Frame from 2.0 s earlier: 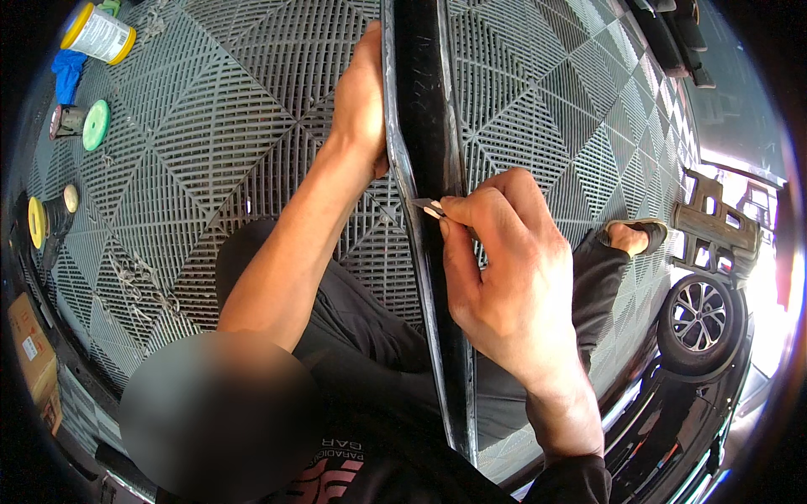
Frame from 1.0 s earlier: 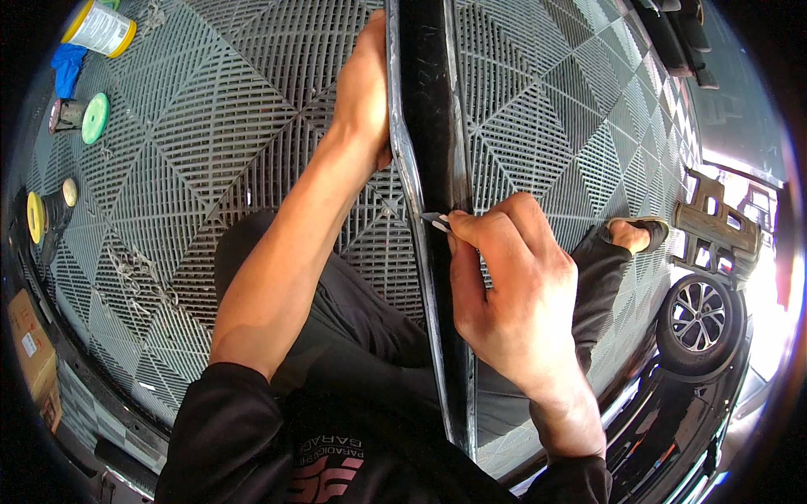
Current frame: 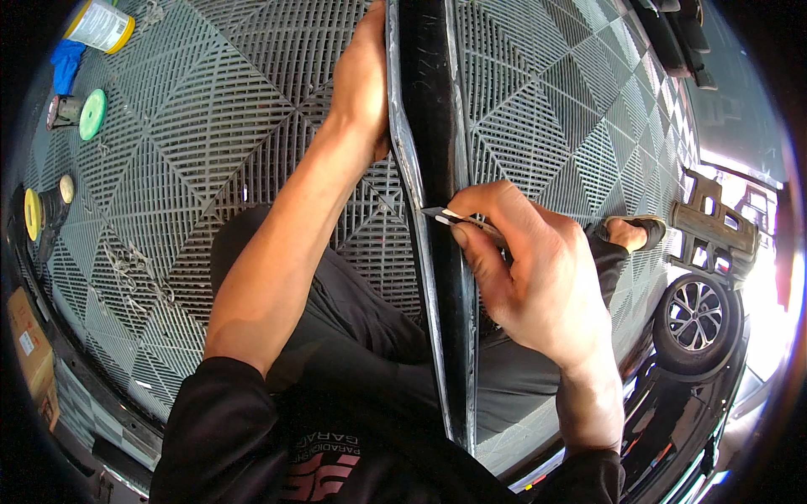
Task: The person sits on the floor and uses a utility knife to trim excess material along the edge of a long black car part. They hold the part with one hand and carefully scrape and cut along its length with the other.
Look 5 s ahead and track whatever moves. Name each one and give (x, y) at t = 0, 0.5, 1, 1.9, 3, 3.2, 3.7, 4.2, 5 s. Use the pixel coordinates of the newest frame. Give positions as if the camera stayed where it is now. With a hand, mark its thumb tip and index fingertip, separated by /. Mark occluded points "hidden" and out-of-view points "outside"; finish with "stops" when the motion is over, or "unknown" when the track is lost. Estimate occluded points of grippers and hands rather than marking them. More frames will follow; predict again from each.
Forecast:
silver utility knife: (472, 224) (447, 223) (444, 231) (446, 249) (447, 240) (448, 237) (440, 236) (438, 243) (444, 262)
right hand: (478, 232)/(474, 213) (474, 238)/(467, 223) (477, 247)/(468, 233) (478, 267)/(471, 262) (459, 260)/(465, 241) (463, 252)/(465, 238) (458, 259)/(461, 245) (455, 268)/(458, 256) (459, 284)/(462, 273)

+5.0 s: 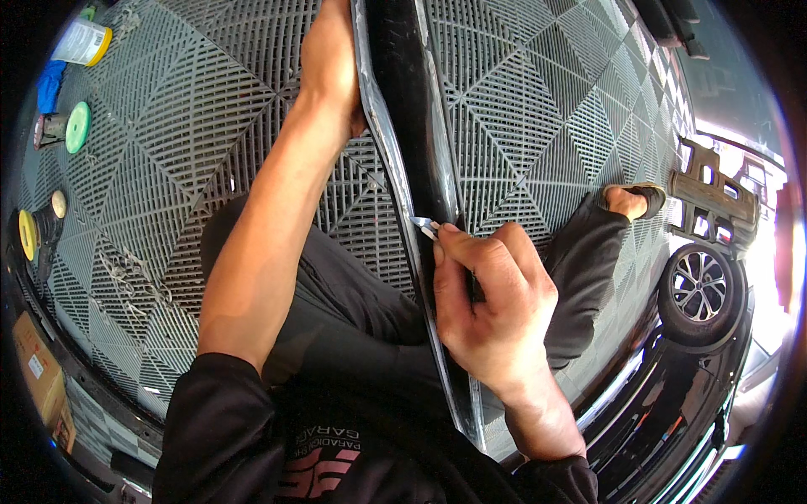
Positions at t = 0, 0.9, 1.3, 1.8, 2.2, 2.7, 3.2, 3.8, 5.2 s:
silver utility knife: (434, 232) (503, 239) (475, 245) (463, 249) (460, 249) (458, 250) (460, 247) (454, 263) (455, 298)
left hand: outside/(388, 7) outside/(389, 3) outside/(369, 1) outside/(386, 7) stops
right hand: (453, 255)/(453, 242) (506, 258)/(500, 226) (482, 269)/(478, 228) (472, 266)/(477, 247) (469, 268)/(474, 249) (469, 265)/(471, 274) (469, 261)/(470, 251) (452, 287)/(465, 261) (452, 320)/(468, 296)

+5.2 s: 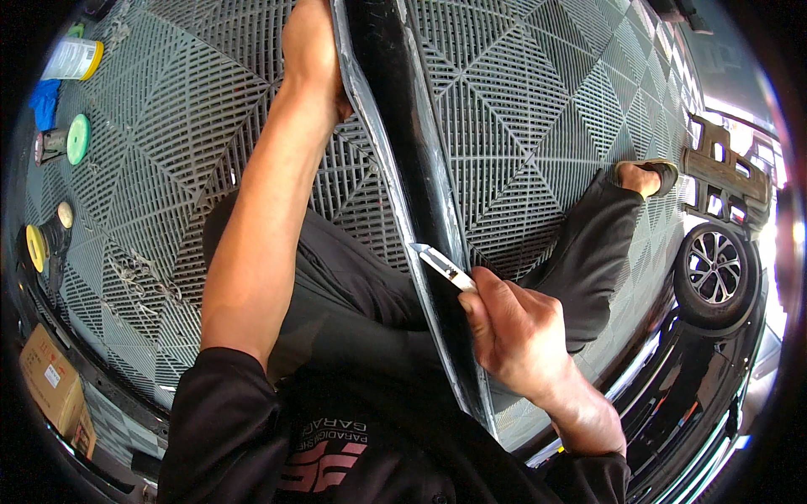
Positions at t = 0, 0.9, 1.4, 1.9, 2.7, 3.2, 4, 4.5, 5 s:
silver utility knife: (462, 280) (485, 269) (457, 221) (459, 222) (460, 243) (460, 253) (461, 251) (464, 273) (465, 282)
right hand: (459, 303)/(475, 277) (485, 290)/(488, 264) (458, 247)/(467, 218) (460, 249)/(474, 219) (461, 266)/(474, 239) (459, 276)/(472, 250) (459, 275)/(475, 250) (460, 294)/(476, 270) (462, 303)/(478, 278)

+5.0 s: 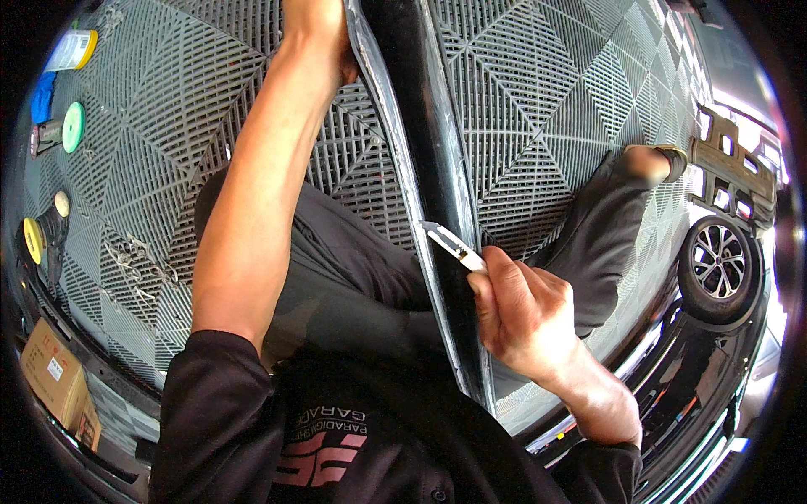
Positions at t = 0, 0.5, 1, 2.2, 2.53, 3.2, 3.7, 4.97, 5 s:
long black car trim part: (424, 123) (423, 127) (425, 130) (428, 140) (428, 143) (427, 152) (430, 157) (453, 191) (455, 190)
silver utility knife: (472, 260) (472, 271) (473, 281) (475, 312) (474, 319) (475, 339) (476, 349) (518, 269) (518, 266)
left hand: outside outside outside outside outside outside outside (327, 66)/(343, 91) (362, 126)/(368, 164)
right hand: (468, 282)/(485, 255) (468, 291)/(486, 265) (470, 301)/(486, 278) (472, 328)/(489, 310) (472, 334)/(487, 316) (473, 353)/(487, 335) (475, 363)/(489, 346) (468, 308)/(499, 296) (472, 303)/(501, 292)

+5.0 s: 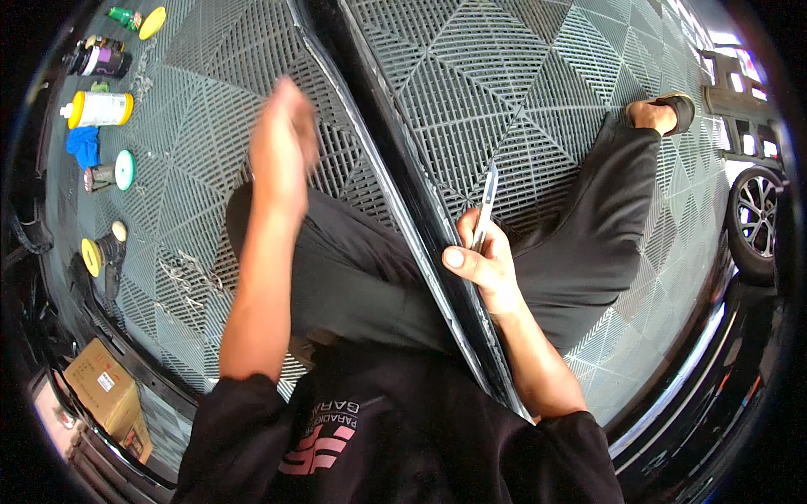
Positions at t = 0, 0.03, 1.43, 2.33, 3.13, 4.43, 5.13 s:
long black car trim part: (400, 157) (402, 156) (358, 147) (353, 149) (352, 143) (344, 148) (350, 149)
silver utility knife: (484, 217) (484, 214) (455, 199) (447, 201) (446, 199) (439, 205) (443, 198)
left hand: (284, 92)/(307, 107) (317, 126)/(332, 153) (374, 242)/(371, 219) (370, 242)/(375, 225) (361, 207)/(358, 198) (371, 240)/(377, 228) (333, 202)/(341, 194)
right hand: (437, 260)/(475, 249) (440, 254)/(477, 245) (403, 233)/(448, 238) (398, 232)/(437, 233) (398, 230)/(433, 227) (393, 240)/(424, 231) (397, 230)/(431, 221)

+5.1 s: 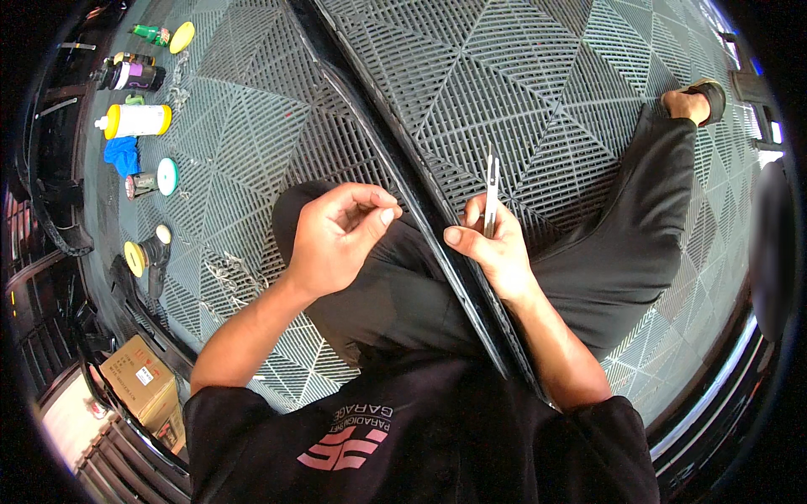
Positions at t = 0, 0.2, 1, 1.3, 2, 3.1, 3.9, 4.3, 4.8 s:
long black car trim part: (400, 154) (399, 148) (404, 147) (415, 147) (413, 147) (393, 152) (413, 151) (409, 141) (392, 113)
silver utility knife: (492, 202) (497, 201) (506, 203) (511, 197) (513, 199) (498, 209) (511, 202) (513, 204) (505, 207)
left hand: (384, 205)/(392, 197) (387, 214)/(396, 205) (418, 214)/(423, 210) (431, 221)/(429, 200) (388, 196)/(420, 209) (396, 212)/(394, 218) (229, 195)/(201, 172) (235, 166)/(211, 141) (303, 28)/(352, 9)
right hand: (447, 233)/(480, 224) (447, 236)/(483, 227) (450, 239)/(457, 197) (458, 233)/(467, 194) (455, 235)/(469, 192) (438, 246)/(459, 204) (457, 241)/(469, 197) (461, 245)/(472, 202) (489, 228)/(478, 206)

